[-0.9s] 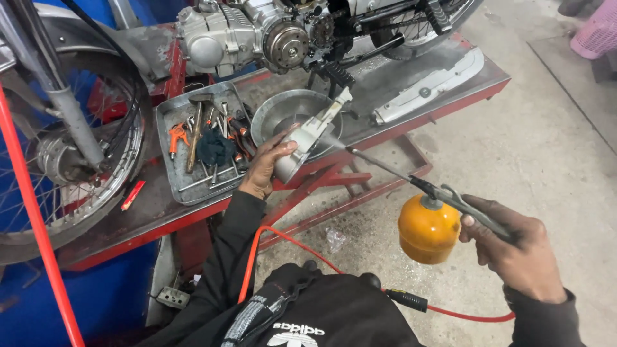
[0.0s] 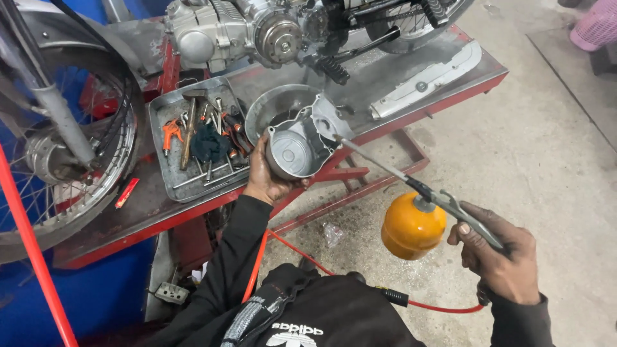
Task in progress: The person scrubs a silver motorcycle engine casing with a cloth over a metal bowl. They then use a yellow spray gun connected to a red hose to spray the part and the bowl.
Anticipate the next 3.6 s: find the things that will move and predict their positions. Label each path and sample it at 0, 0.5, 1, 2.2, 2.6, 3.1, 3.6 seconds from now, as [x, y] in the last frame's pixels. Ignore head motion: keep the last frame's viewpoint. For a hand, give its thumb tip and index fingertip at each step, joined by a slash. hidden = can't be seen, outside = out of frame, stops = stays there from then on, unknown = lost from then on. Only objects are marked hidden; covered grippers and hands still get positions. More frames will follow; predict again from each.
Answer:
silver engine casing cover: [307, 143] [317, 140] [312, 120] [371, 51] [359, 57] [355, 67] [355, 67]
yellow spray gun: [416, 220] [432, 210] [444, 189] [530, 74] [535, 56] [497, 57] [423, 108]
red air hose: [443, 309] [435, 297] [407, 265] [486, 136] [495, 118] [471, 123] [394, 174]
left hand: [267, 132]/[300, 139] [279, 133]/[289, 129] [264, 127]/[297, 123] [386, 78]/[356, 74] [373, 88]/[350, 75] [392, 123]/[388, 115] [300, 198]/[280, 183]
right hand: [461, 228]/[459, 208] [478, 229]/[480, 205] [506, 232]/[520, 202] [600, 90]/[572, 101] [603, 73]/[586, 73] [566, 66]/[548, 73] [485, 122]/[478, 114]

